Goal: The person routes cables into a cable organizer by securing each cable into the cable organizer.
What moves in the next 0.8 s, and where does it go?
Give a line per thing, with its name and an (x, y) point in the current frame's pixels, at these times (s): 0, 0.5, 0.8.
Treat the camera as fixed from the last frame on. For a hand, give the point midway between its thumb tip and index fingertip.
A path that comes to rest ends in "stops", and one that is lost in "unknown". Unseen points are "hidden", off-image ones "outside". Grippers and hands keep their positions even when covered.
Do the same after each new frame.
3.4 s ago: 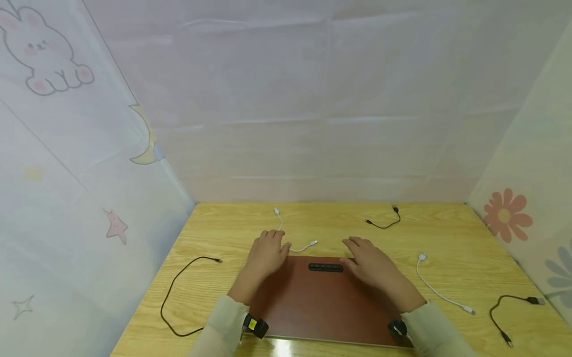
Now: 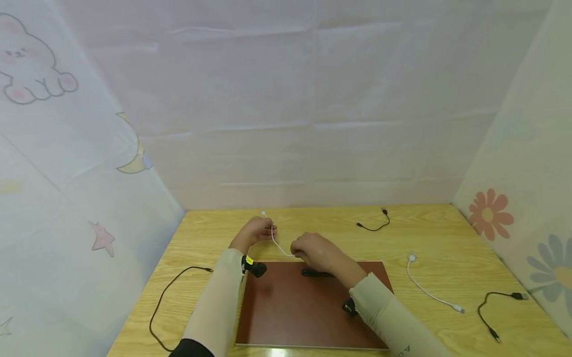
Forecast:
white USB cable: (278, 246) (288, 245) (295, 247)
left hand: (280, 225) (279, 215) (285, 213)
right hand: (300, 257) (312, 266) (316, 274)

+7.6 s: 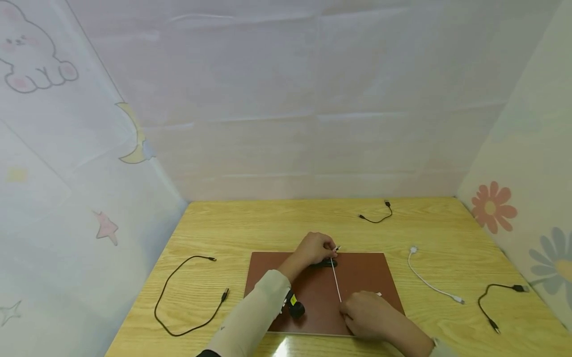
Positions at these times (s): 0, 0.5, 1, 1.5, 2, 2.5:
right hand: (354, 322) (352, 324) (355, 327) (355, 322) (364, 322) (361, 308)

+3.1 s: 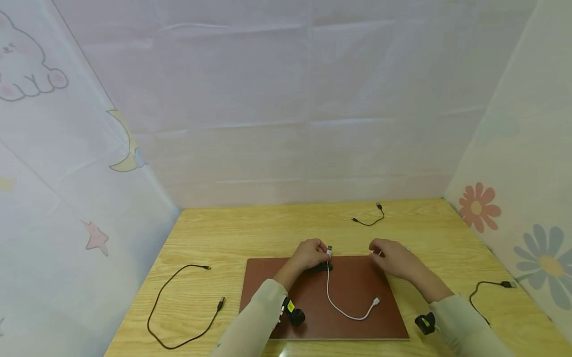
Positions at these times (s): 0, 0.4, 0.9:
right hand: (376, 255) (383, 240) (387, 219)

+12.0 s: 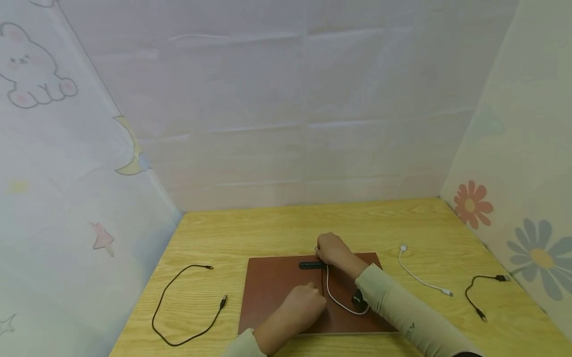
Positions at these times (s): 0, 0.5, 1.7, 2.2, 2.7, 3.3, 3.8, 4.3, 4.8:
white USB cable: (417, 279) (417, 279) (417, 279) (417, 279) (416, 277) (414, 276) (412, 272) (405, 252) (384, 208)
right hand: (325, 255) (325, 254) (400, 235) (411, 246) unknown

